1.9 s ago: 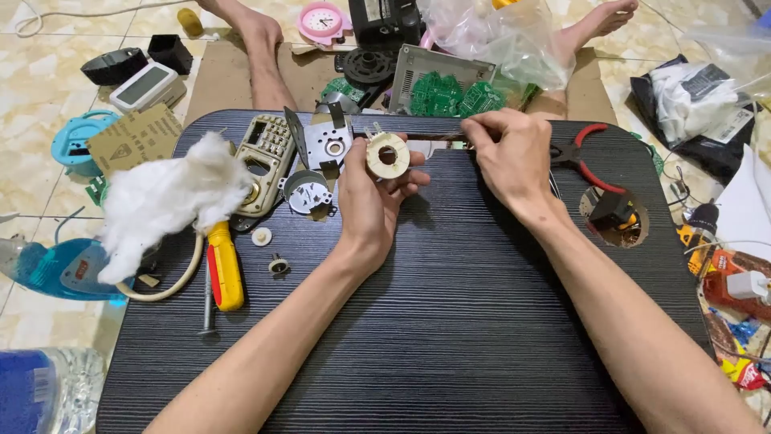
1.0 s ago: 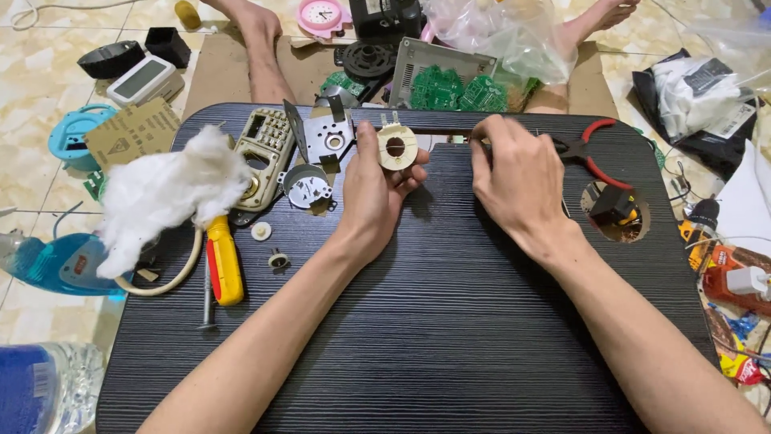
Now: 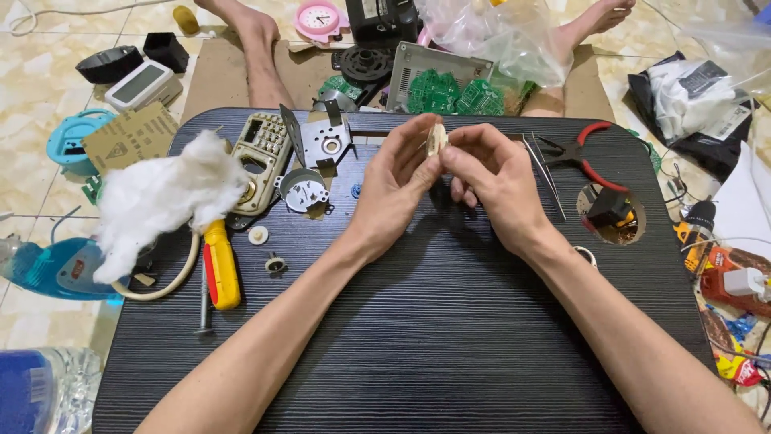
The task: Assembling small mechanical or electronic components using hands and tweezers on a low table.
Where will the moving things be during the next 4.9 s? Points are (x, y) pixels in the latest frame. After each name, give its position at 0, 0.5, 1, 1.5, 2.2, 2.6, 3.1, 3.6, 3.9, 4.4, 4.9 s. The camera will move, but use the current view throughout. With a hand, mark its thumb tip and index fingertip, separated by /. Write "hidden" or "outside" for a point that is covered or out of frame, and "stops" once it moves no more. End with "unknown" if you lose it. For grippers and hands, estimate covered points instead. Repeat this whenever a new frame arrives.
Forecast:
cream plastic coil bobbin: (436, 141) (428, 149) (432, 159) (433, 152) (423, 142) (425, 138) (425, 144) (433, 142) (430, 138) (428, 143) (430, 147)
metal tweezers: (545, 176) (545, 176) (545, 176) (545, 176) (524, 157) (478, 160) (503, 145) (514, 140) (514, 145) (510, 156) (515, 150)
left hand: (447, 159)/(433, 113) (446, 167)/(411, 110) (453, 183)/(404, 103) (455, 172)/(434, 119) (443, 157)/(420, 117) (440, 147)/(424, 111) (443, 159)/(422, 118) (456, 166)/(428, 116) (454, 152)/(426, 128) (454, 150)/(427, 151) (434, 153)/(432, 147)
right hand: (449, 152)/(449, 140) (438, 191)/(440, 159) (440, 169)/(440, 154) (471, 142)/(459, 158) (526, 169)/(519, 142) (495, 172)/(472, 159) (495, 141)/(479, 128) (494, 134)/(484, 124) (490, 140)/(486, 125) (481, 147)/(477, 138) (494, 143)/(492, 135)

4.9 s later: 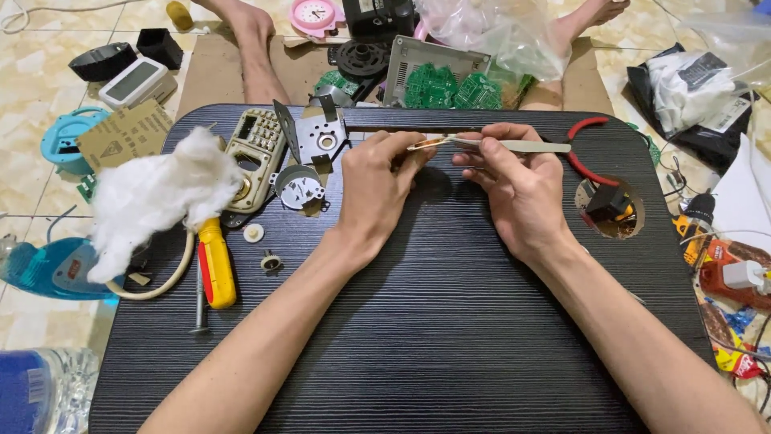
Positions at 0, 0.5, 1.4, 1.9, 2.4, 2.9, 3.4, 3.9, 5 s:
cream plastic coil bobbin: (426, 143) (425, 148) (427, 146) (431, 147) (434, 150) (429, 163) (435, 149) (429, 152) (437, 155)
metal tweezers: (511, 145) (504, 151) (533, 192) stops
left hand: (430, 149)/(428, 143) (419, 154)/(418, 144) (422, 158)/(420, 146) (421, 153)/(423, 148) (426, 153)/(426, 149) (428, 171)/(427, 164) (431, 151)/(430, 146) (425, 160)/(427, 150) (434, 163)/(438, 153)
right hand: (490, 139)/(489, 130) (475, 151)/(482, 140) (441, 171)/(441, 175) (455, 161)/(448, 169) (496, 135)/(485, 137) (533, 107)/(525, 116) (479, 144)/(478, 154) (458, 157)/(450, 155) (444, 171)/(443, 168)

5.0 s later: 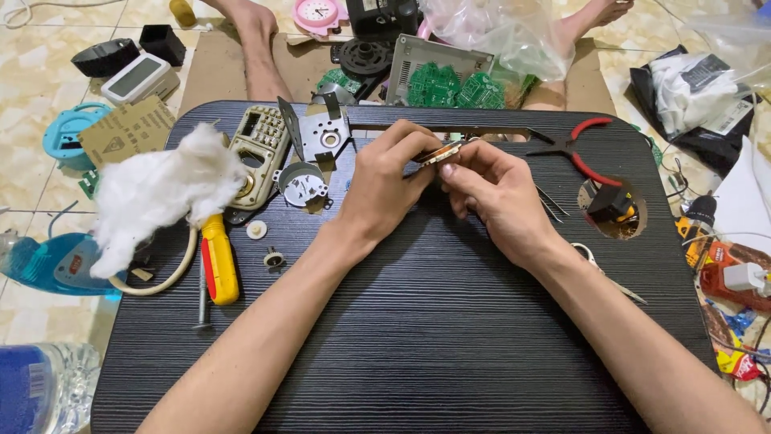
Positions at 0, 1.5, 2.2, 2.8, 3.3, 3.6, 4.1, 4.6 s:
cream plastic coil bobbin: (440, 153) (421, 138) (422, 145) (419, 148) (416, 149) stops
metal tweezers: (548, 201) (497, 139) (491, 153) (476, 160) (484, 167) (486, 162) (506, 149) (531, 141)
left hand: (437, 161)/(441, 151) (418, 146)/(417, 140) (419, 150)/(426, 140) (413, 154)/(434, 134) (403, 149)/(428, 142) (407, 149)/(424, 141) (422, 147)/(419, 124) (422, 149)/(414, 118)
right hand: (447, 170)/(445, 166) (503, 143)/(526, 134) (465, 151)/(464, 143) (463, 157)/(459, 147) (459, 162)/(459, 151) (460, 157)/(461, 147) (481, 146)/(482, 136) (515, 138)/(516, 126)

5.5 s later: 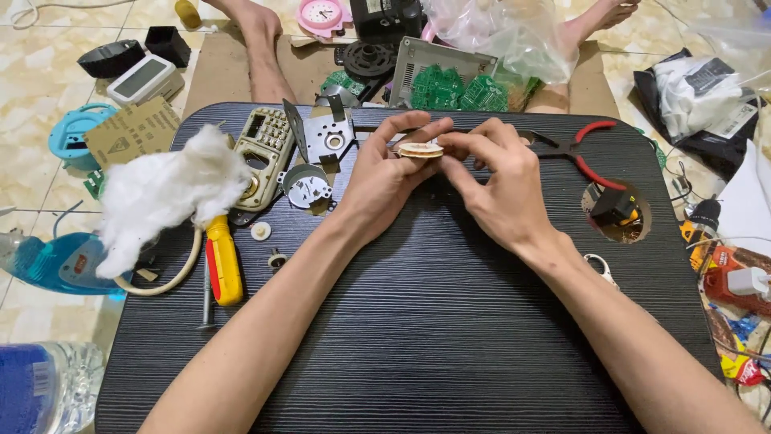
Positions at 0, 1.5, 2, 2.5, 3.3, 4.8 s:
cream plastic coil bobbin: (419, 151) (419, 133) (406, 123) (415, 134) stops
left hand: (425, 156)/(425, 115) (426, 130)/(420, 134) (412, 118)/(410, 125) (423, 124)/(419, 132) (428, 128)/(425, 135) (422, 136)/(411, 115)
right hand: (445, 157)/(439, 141) (505, 117)/(494, 122) (480, 140)/(463, 143) (488, 109)/(473, 116) (506, 99)/(488, 103) (500, 120)/(482, 133)

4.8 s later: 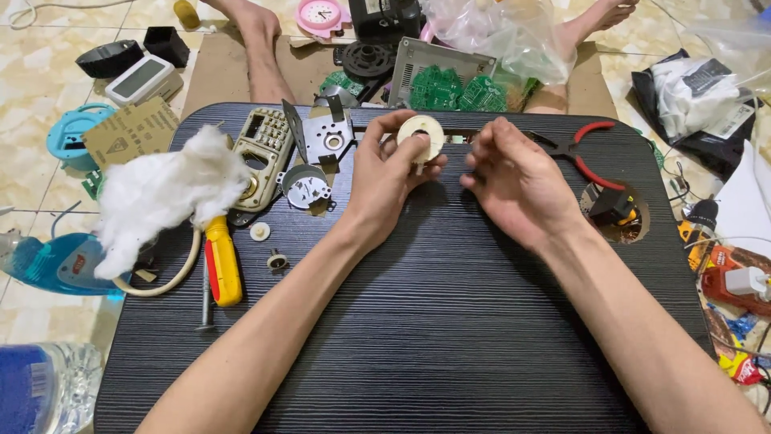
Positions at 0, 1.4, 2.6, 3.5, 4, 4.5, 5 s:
right hand: (502, 121)/(484, 134) (506, 106)/(486, 114) (469, 141)/(459, 157) (531, 110)/(511, 109) (441, 179)/(442, 200) (490, 117)/(470, 129) (458, 151)/(453, 172)

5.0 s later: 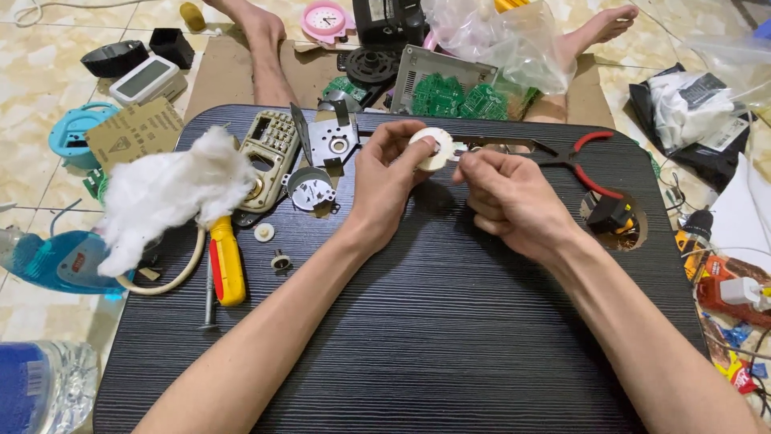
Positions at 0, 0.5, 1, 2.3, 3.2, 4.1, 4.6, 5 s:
cream plastic coil bobbin: (431, 148) (433, 145) (427, 146) (416, 149) (415, 150) (449, 172) (438, 153) (441, 163)
left hand: (435, 139)/(425, 127) (432, 132)/(431, 114) (416, 136)/(425, 119) (415, 149)/(412, 125) (413, 153)/(413, 127) (468, 163)/(448, 129) (446, 157)/(427, 118) (447, 163)/(432, 128)
right hand: (464, 155)/(458, 176) (489, 131)/(475, 142) (493, 146)/(490, 154) (466, 148)/(462, 139) (472, 151)/(461, 164) (527, 104)/(511, 114) (491, 128)/(487, 147) (544, 108)/(524, 107)

